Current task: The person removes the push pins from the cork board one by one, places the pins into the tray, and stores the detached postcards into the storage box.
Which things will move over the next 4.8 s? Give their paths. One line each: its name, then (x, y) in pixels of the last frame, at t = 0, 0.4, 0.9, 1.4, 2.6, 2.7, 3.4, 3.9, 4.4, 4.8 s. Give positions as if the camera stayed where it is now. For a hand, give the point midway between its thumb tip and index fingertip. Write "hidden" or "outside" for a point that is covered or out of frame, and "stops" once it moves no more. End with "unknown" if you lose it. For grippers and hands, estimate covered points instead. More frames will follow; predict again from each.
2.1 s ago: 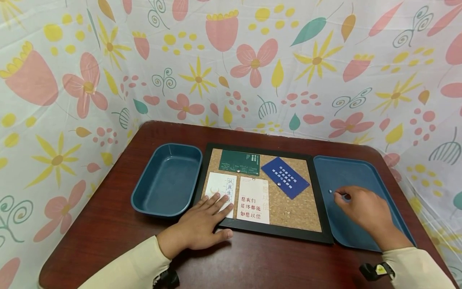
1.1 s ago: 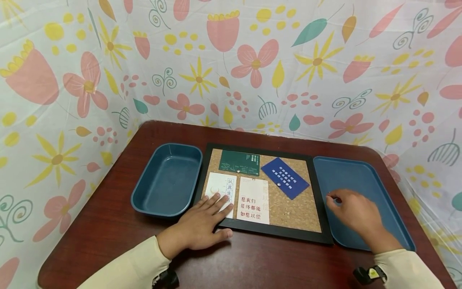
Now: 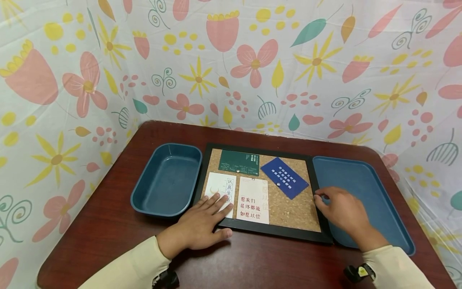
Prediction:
right hand: (323, 196) (321, 196) (316, 195) (310, 193) (293, 190) (292, 190) (284, 190) (276, 190) (272, 192) (267, 192)

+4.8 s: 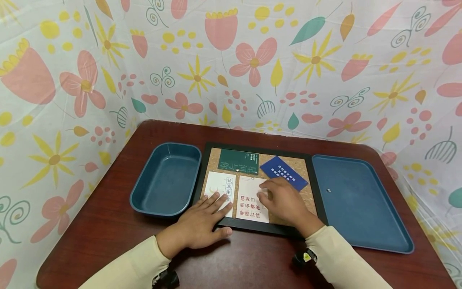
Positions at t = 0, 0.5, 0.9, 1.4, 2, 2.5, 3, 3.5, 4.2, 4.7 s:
right hand: (266, 191) (260, 192) (255, 193) (250, 193) (244, 193) (242, 193) (238, 191) (238, 194) stops

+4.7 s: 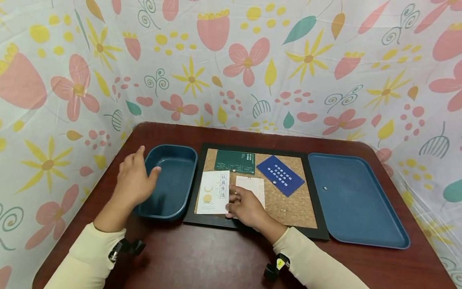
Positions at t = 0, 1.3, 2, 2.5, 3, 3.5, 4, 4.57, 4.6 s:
white postcard with yellow moon design: (214, 192) (213, 192) (214, 186) (212, 182) (209, 181) (204, 181) (197, 181) (190, 181) (190, 181)
left hand: (158, 156) (152, 171) stops
right hand: (235, 196) (234, 196) (235, 192) (234, 188) (230, 186) (224, 186) (218, 187) (212, 187) (211, 187)

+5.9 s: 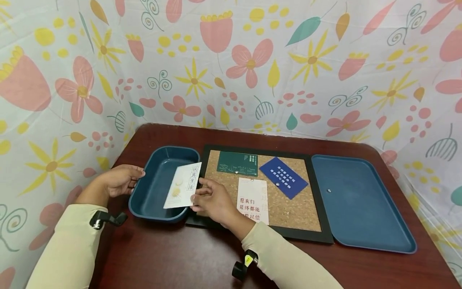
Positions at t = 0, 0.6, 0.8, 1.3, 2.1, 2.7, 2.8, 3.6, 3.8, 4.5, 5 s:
left hand: (155, 176) (155, 175) (155, 175) (154, 173) (156, 161) (197, 176) (204, 182) (236, 217) (240, 222) (247, 228) unknown
right hand: (202, 189) (205, 190) (205, 190) (208, 192) (213, 193) (227, 189) (230, 188) (248, 182) (250, 182) (257, 181) (258, 181)

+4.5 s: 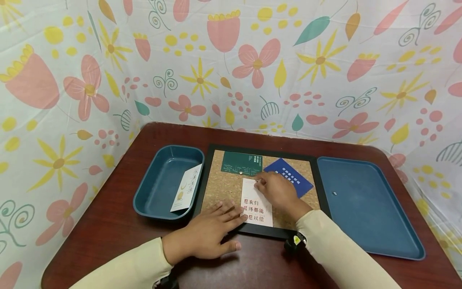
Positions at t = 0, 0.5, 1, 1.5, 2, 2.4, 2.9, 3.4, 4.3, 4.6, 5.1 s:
small metal push pin: (256, 181) (256, 181) (256, 181) (256, 181) (255, 181) (255, 181) (255, 180) (257, 179) (270, 176) (275, 177) (281, 178)
right hand: (262, 182) (262, 182) (262, 182) (265, 183) (266, 182) (266, 183) (265, 180) (266, 181) (278, 178) (284, 180) (289, 180)

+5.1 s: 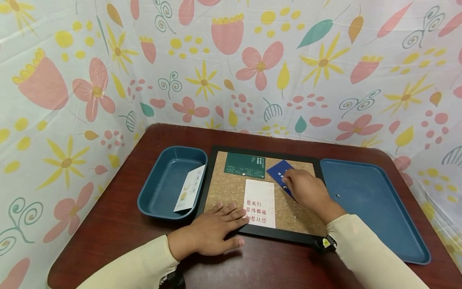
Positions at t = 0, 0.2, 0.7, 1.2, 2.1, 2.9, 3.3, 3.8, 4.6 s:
small metal push pin: (284, 179) (286, 179) (293, 180) (302, 180) (314, 182) (323, 184) (331, 187) (336, 190) (334, 195)
right hand: (291, 182) (294, 182) (301, 182) (310, 182) (321, 183) (331, 186) (338, 189) (343, 191) (345, 192)

